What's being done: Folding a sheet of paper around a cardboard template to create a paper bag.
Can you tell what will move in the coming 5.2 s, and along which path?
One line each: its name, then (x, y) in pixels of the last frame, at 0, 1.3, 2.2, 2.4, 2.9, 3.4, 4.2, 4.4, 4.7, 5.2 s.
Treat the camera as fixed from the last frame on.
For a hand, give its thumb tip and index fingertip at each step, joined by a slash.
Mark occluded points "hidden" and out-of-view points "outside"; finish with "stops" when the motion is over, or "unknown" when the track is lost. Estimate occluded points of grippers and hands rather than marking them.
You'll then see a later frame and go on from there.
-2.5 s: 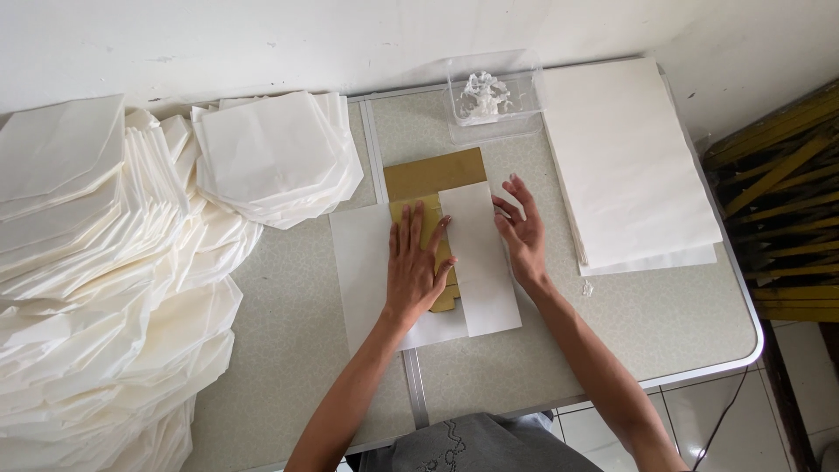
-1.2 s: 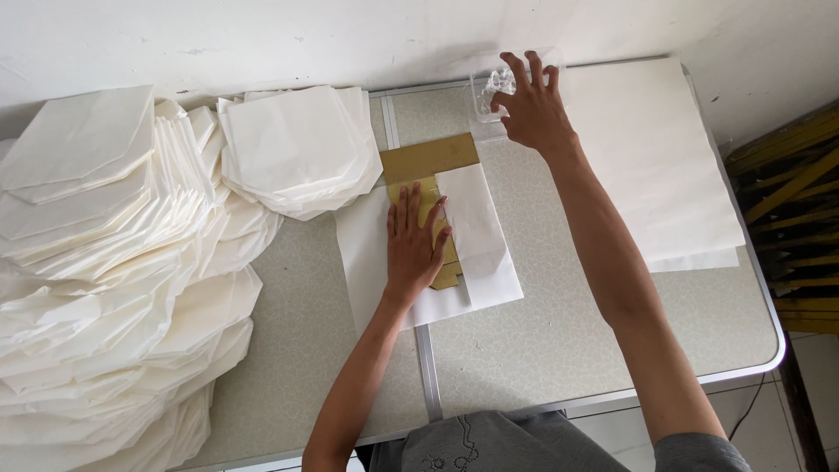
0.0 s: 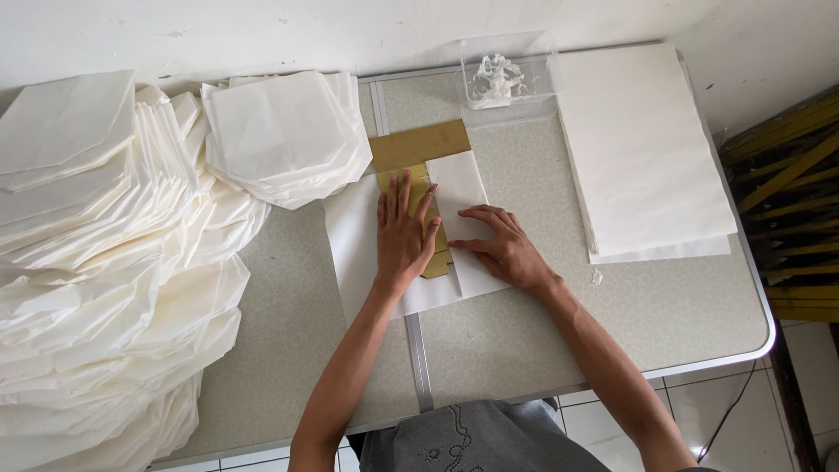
right hand: (473, 248)/(452, 246) (490, 249)/(452, 242) (485, 249)/(456, 263) (490, 248)/(461, 260) (482, 259)/(458, 273) (493, 123)/(498, 85) (497, 114)/(507, 76) (491, 110)/(498, 88) (459, 261)/(451, 240) (459, 287)/(451, 260)

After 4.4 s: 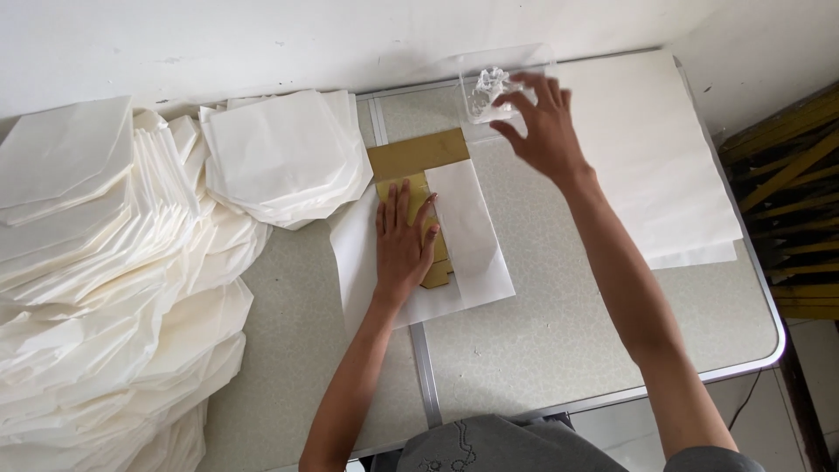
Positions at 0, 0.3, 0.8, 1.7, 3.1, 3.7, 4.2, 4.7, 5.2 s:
left hand: (435, 225)/(434, 195) (439, 223)/(437, 197) (439, 223)/(437, 197) (440, 222)/(437, 198) (440, 222)/(438, 199) (438, 221)/(436, 197) (439, 220)/(435, 198) (417, 214)/(422, 194) (347, 219)/(329, 248)
right hand: (492, 124)/(499, 102) (465, 277)/(456, 257) (466, 303)/(457, 276) (474, 302)/(461, 280) (480, 326)/(455, 304) (475, 281)/(461, 268) (478, 334)/(472, 314) (479, 232)/(465, 205) (468, 238)/(456, 209)

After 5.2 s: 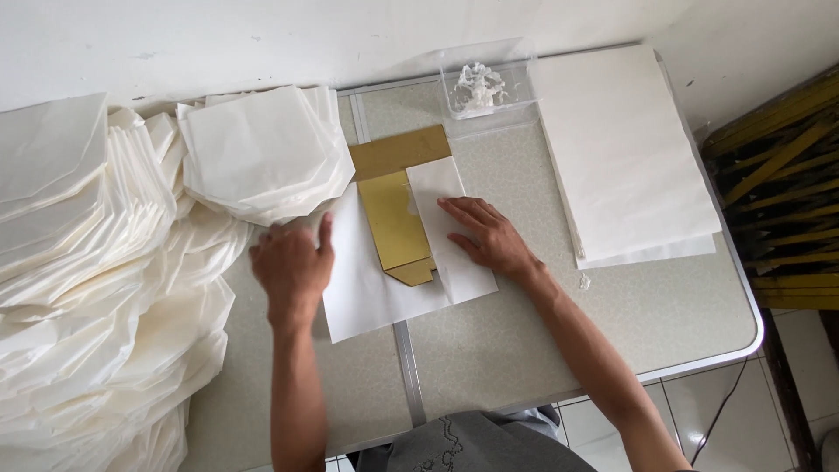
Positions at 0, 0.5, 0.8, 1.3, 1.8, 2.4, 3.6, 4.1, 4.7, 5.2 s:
white paper sheet: (408, 246) (424, 241) stops
left hand: (326, 215)/(310, 244) (384, 221)/(373, 231) (414, 225)/(404, 226) (419, 237)/(414, 239) (421, 238)/(421, 233) (427, 235)/(422, 228) (438, 222)/(417, 182) (451, 293)/(430, 234) (441, 240)/(423, 204) (429, 245)/(438, 223)
right hand: (450, 233)/(437, 204) (440, 279)/(427, 219) (440, 270)/(437, 203) (450, 236)/(440, 196) (449, 238)/(441, 195) (447, 237)/(442, 195) (447, 238)/(450, 190) (448, 239)/(458, 185) stops

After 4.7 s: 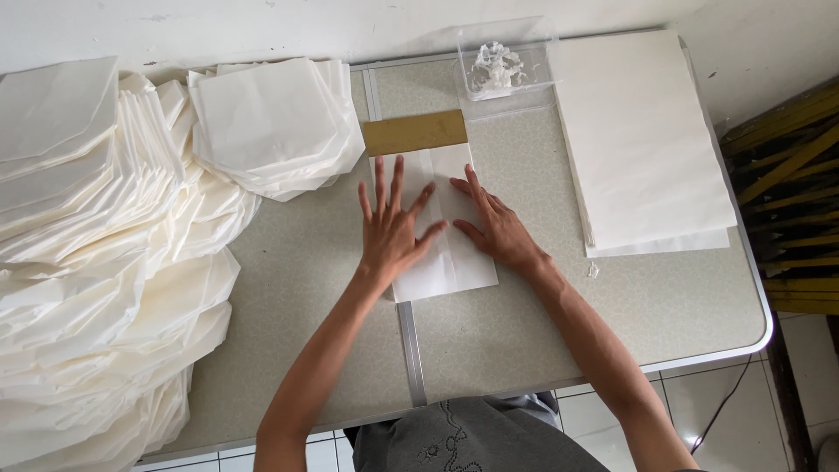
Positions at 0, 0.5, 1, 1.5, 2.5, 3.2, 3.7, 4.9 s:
left hand: (450, 222)/(433, 186) (437, 227)/(447, 205) (433, 270)/(441, 263) (455, 273)/(441, 197) (458, 296)/(435, 194) (458, 303)/(432, 201) (458, 305)/(422, 200) (460, 279)/(428, 200)
right hand: (457, 222)/(470, 166) (456, 221)/(470, 163) (455, 224)/(469, 164) (449, 225)/(474, 160) (438, 240)/(469, 155) (438, 242)/(464, 151) (420, 193)/(463, 105) (434, 255)/(466, 176)

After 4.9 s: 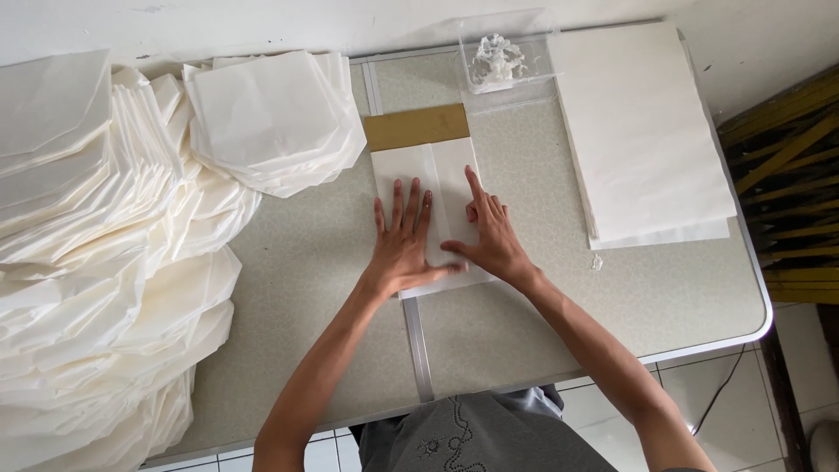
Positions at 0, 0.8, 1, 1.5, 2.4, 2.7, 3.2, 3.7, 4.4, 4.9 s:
left hand: (465, 274)/(431, 195) (463, 289)/(431, 196) (462, 289)/(432, 195) (448, 244)/(432, 195) (459, 295)/(433, 197) (460, 296)/(432, 197) (460, 295)/(433, 197) (455, 246)/(431, 195) (463, 272)/(429, 195) (464, 271)/(420, 193)
right hand: (439, 250)/(469, 170) (441, 250)/(476, 169) (438, 267)/(467, 179) (445, 303)/(457, 196) (443, 255)/(471, 171) (443, 259)/(467, 173) (448, 253)/(471, 172) (443, 295)/(454, 198) (431, 240)/(461, 159) (422, 181)/(461, 115)

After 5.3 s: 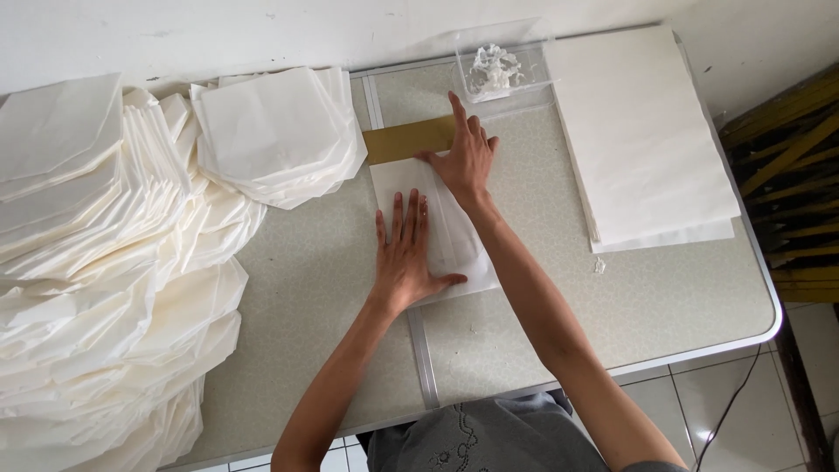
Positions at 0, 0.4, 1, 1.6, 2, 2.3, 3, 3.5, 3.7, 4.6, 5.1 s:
brown cardboard template: (412, 139) (412, 139) (416, 129) (430, 128) (409, 139) stops
left hand: (469, 285)/(424, 199) (413, 219)/(373, 187) (417, 228)/(380, 201) (405, 234)/(398, 218) (416, 239)/(441, 208) (448, 193)/(463, 177) (447, 191)/(462, 181) (426, 189)/(446, 164) (428, 187)/(449, 168) (427, 183)/(446, 166) (414, 216)/(424, 208)
right hand: (415, 155)/(450, 94) (449, 167)/(462, 114) (481, 208)/(506, 162) (485, 211)/(528, 154) (464, 203)/(516, 143) (465, 211)/(511, 144) (486, 295)/(510, 202) (398, 257)/(424, 175) (380, 250)/(405, 164) (386, 302)/(395, 217) (454, 241)/(453, 188)

